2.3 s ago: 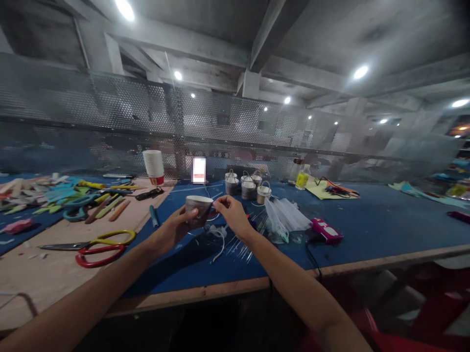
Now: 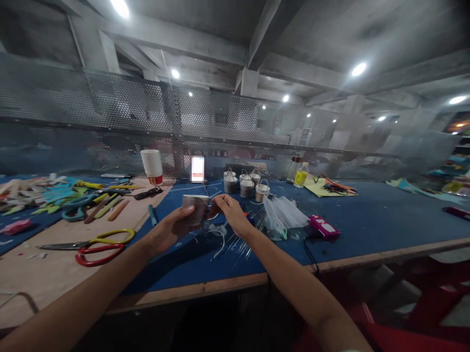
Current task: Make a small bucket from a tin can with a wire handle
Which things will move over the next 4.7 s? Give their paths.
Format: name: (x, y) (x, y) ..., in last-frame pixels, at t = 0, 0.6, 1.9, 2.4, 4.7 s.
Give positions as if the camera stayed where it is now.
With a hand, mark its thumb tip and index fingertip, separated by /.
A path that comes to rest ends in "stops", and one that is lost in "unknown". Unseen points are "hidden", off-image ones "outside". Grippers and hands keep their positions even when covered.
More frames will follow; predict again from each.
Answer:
blue hot glue gun: (249, 217) (249, 217) (236, 191) (228, 204) (227, 206)
right hand: (215, 196)/(214, 202) (208, 206)/(207, 207) (231, 199)/(228, 205) (220, 213)/(219, 209) (222, 214)/(233, 215)

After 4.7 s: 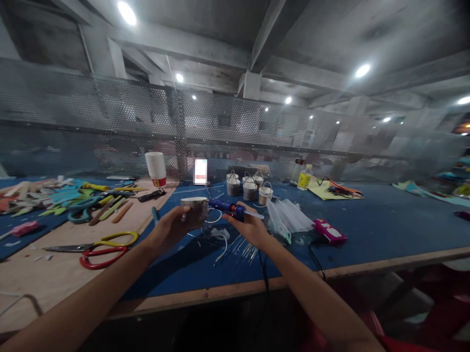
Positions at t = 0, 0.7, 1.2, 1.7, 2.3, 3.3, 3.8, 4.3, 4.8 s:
blue hot glue gun: (231, 209) (236, 204) (238, 202) (243, 213) (252, 221) stops
left hand: (192, 208)/(204, 204) (188, 207)/(203, 205) (190, 208)/(201, 205) (193, 209)/(203, 206) (194, 208)/(202, 204) (201, 212)/(210, 208) stops

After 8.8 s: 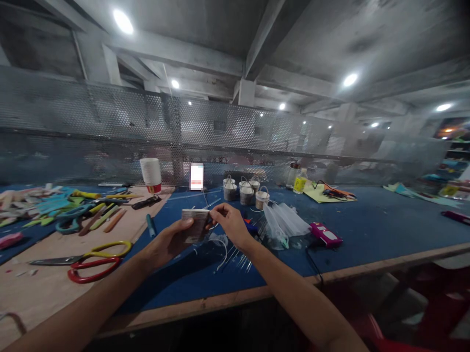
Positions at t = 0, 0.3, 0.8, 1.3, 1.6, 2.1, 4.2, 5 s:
small grey cup: (195, 224) (195, 224) (193, 227) (195, 225) (196, 222) (193, 220) (190, 218) (188, 216)
red and yellow scissors: (83, 260) (83, 260) (83, 260) (83, 260) (83, 260) (83, 260) (80, 261) (141, 260)
left hand: (194, 220)/(206, 219) (193, 219)/(205, 219) (191, 220)/(204, 219) (190, 218)/(204, 216) (191, 215)/(204, 215) (195, 215)/(204, 215) (197, 217)/(195, 212) (193, 213)/(190, 209)
right hand: (210, 211)/(212, 214) (210, 211)/(212, 214) (210, 211)/(212, 215) (215, 206)/(211, 214) (207, 214)/(212, 213) (206, 218)/(208, 222) (79, 267)/(90, 256) unknown

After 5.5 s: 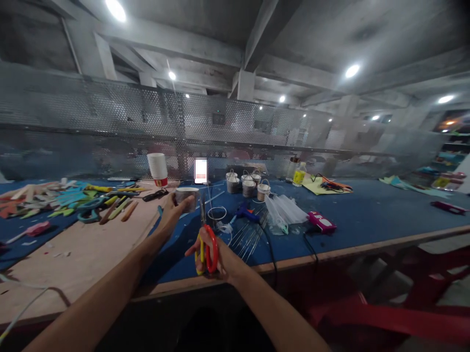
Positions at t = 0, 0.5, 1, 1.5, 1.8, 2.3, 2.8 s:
red and yellow scissors: (205, 238) (196, 232) (196, 232) (198, 226) (199, 226) (208, 220) (216, 216)
left hand: (193, 196)/(188, 191) (193, 196)/(178, 189) (190, 194)/(184, 191) (192, 195)/(185, 190) (192, 196)/(185, 190) (190, 193)/(190, 192) (188, 193)/(197, 193)
right hand: (202, 228)/(194, 249) (202, 217)/(188, 241) (199, 217)/(186, 239) (199, 209)/(189, 232) (198, 209)/(191, 230) (204, 206)/(199, 227) (211, 217)/(223, 214)

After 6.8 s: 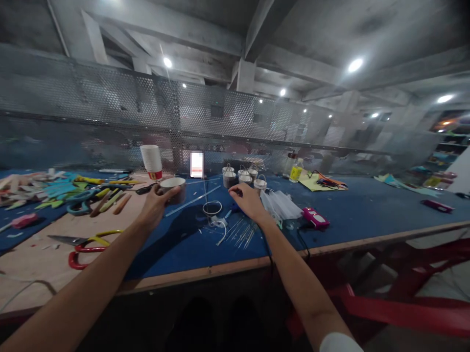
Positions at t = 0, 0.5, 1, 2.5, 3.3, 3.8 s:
small grey cup: (173, 190) (146, 191) (139, 198) stops
short thin wire: hidden hidden hidden (238, 230) (205, 204) (206, 207)
left hand: (181, 187)/(176, 182) (157, 187)/(147, 187) (149, 189)/(134, 181) (188, 202)/(186, 198) (199, 207)/(198, 204) (202, 212)/(202, 213)
right hand: (232, 192)/(229, 192) (228, 228)/(229, 228) (232, 220)/(232, 220) (239, 226)/(237, 227) (217, 197)/(215, 200) (210, 199)/(212, 199)

